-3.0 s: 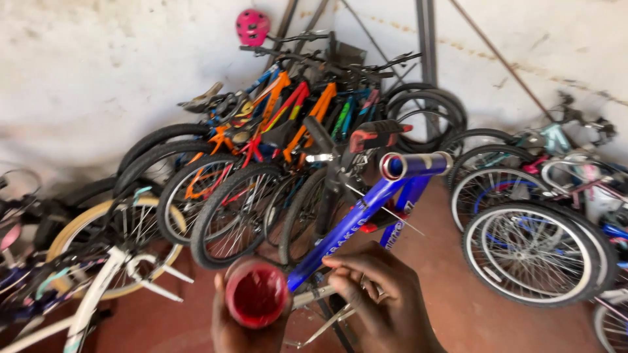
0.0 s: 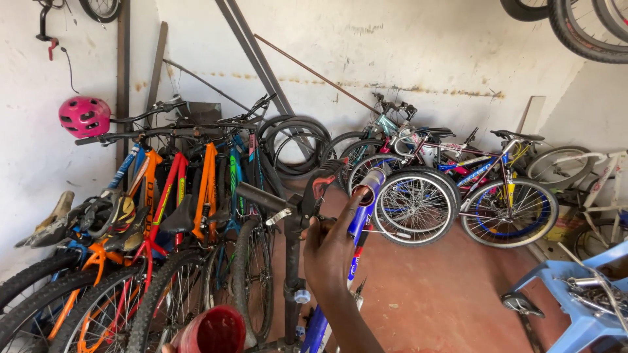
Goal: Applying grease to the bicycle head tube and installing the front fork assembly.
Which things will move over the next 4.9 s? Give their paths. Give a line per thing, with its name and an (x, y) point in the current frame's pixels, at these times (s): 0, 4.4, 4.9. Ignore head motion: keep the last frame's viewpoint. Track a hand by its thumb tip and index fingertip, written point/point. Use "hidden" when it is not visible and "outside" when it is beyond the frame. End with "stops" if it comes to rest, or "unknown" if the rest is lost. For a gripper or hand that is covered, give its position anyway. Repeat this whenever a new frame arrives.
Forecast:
right hand: (315, 224)/(367, 194) (342, 242)/(364, 196) (362, 238)/(362, 198)

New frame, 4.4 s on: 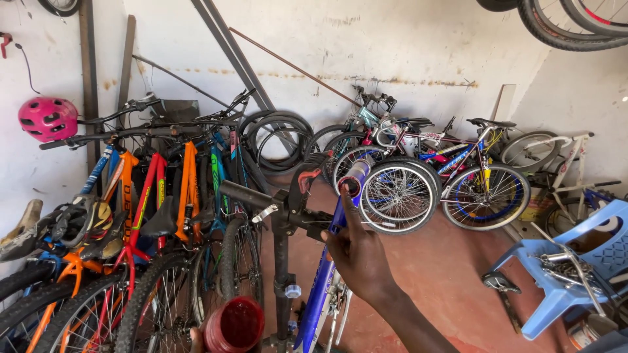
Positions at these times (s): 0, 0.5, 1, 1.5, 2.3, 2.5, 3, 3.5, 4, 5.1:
red grease jar: hidden hidden hidden (268, 264) (274, 271) (273, 277) (268, 283) (263, 287) (267, 290) (272, 310)
right hand: (327, 238)/(348, 189) (347, 232)/(345, 192) (334, 256)/(332, 228) (320, 293)/(296, 273) (363, 229)/(342, 208) (369, 223)/(347, 196) (343, 215)/(343, 188) (345, 218)/(346, 193) (347, 232)/(337, 205) (357, 208)/(350, 188)

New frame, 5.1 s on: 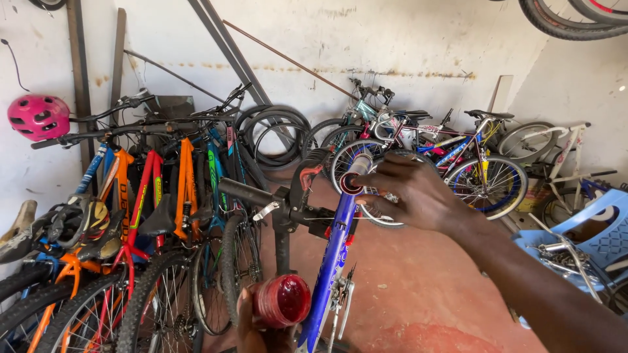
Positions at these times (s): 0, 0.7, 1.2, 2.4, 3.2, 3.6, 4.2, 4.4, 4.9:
red grease jar: (280, 302) (272, 309) (271, 312) (269, 310) (301, 273) (365, 233) (433, 208) (441, 203) (395, 208)
left hand: (243, 294)/(256, 285) (236, 303)/(258, 289) (233, 305)/(259, 290) (231, 305)/(254, 291) (263, 265)/(278, 253) (329, 220)/(343, 207) (422, 205)/(402, 199) (426, 207)/(419, 194) (375, 202)/(364, 189)
right hand: (363, 201)/(357, 181) (361, 213)/(358, 177) (351, 216)/(356, 173) (365, 201)/(368, 159) (379, 253)/(370, 228) (389, 264)/(387, 222) (481, 222)/(471, 213) (491, 206)/(482, 193) (419, 148)/(401, 145)

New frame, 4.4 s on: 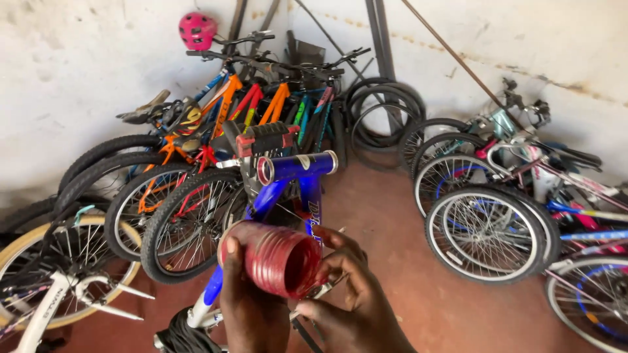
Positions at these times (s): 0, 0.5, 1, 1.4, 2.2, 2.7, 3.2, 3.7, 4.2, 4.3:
red grease jar: (274, 258) (285, 232) (312, 225) (348, 224) (365, 256) (367, 260) (372, 252) (373, 250) (370, 252) (368, 253)
left hand: (227, 246)/(259, 230) (254, 211)/(275, 192) (273, 215)/(278, 199) (334, 233)/(326, 220) (361, 271)/(349, 260) (362, 277)/(350, 263) (367, 266)/(354, 256) (370, 265)/(357, 255) (366, 267)/(353, 257) (364, 269)/(352, 256)
right hand: (304, 307)/(319, 282) (363, 182)/(353, 167) (360, 143)/(357, 133) (372, 133)/(366, 126) (383, 130)/(373, 127) (380, 138)/(370, 128) (387, 135)/(382, 129) (382, 141)/(374, 134) (403, 140)/(369, 135) (406, 136)/(367, 132)

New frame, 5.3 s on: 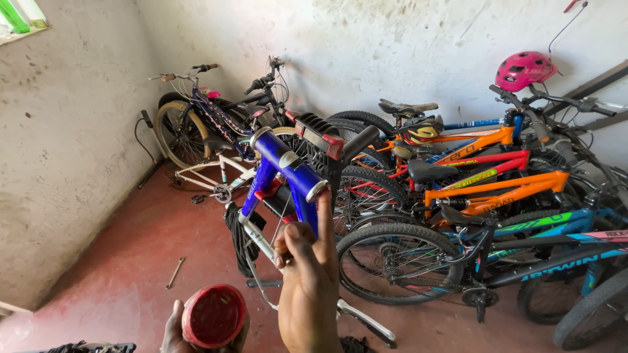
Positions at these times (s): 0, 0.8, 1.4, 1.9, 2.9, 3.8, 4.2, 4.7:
red grease jar: (214, 317) (215, 315) (231, 285) (237, 290) (256, 245) (250, 258) (244, 263) (245, 266)
left hand: (176, 302)/(212, 291) (181, 301)/(220, 290) (193, 267)/(221, 260) (197, 272)/(225, 266) (211, 222)/(242, 222) (209, 237)/(235, 236) (201, 242)/(227, 241) (202, 246)/(225, 246)
right hand: (293, 231)/(322, 187) (296, 220)/(318, 188) (349, 223)/(324, 205) (340, 214)/(330, 210) (265, 263)/(266, 234) (341, 215)/(334, 197) (345, 206)/(333, 187) (348, 214)/(335, 204)

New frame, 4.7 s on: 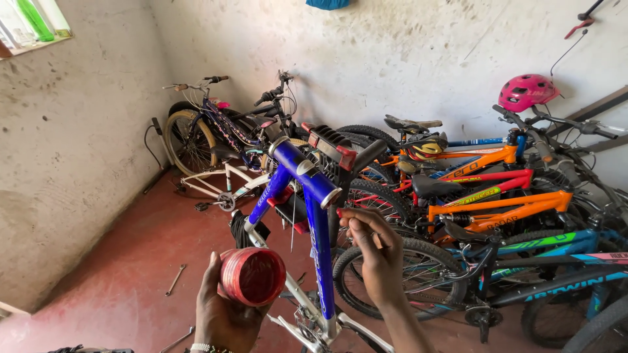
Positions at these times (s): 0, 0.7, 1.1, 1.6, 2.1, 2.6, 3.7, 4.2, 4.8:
red grease jar: (251, 276) (252, 276) (251, 280) (249, 285) (251, 280) (248, 284) (244, 283) (238, 279) (229, 291)
left hand: (210, 255)/(232, 256) (213, 255)/(237, 257) (211, 261)/(237, 260) (210, 264)/(232, 264) (212, 260)/(233, 261) (208, 263)/(235, 268) (202, 265)/(233, 269) (197, 263)/(219, 265) (188, 275)/(223, 283)
right hand: (353, 224)/(341, 215) (366, 208)/(336, 203) (382, 193)/(394, 199) (405, 205)/(348, 183) (344, 216)/(333, 203) (336, 212)/(318, 202) (316, 237)/(309, 205) (312, 253)/(308, 207) (311, 244)/(318, 196)

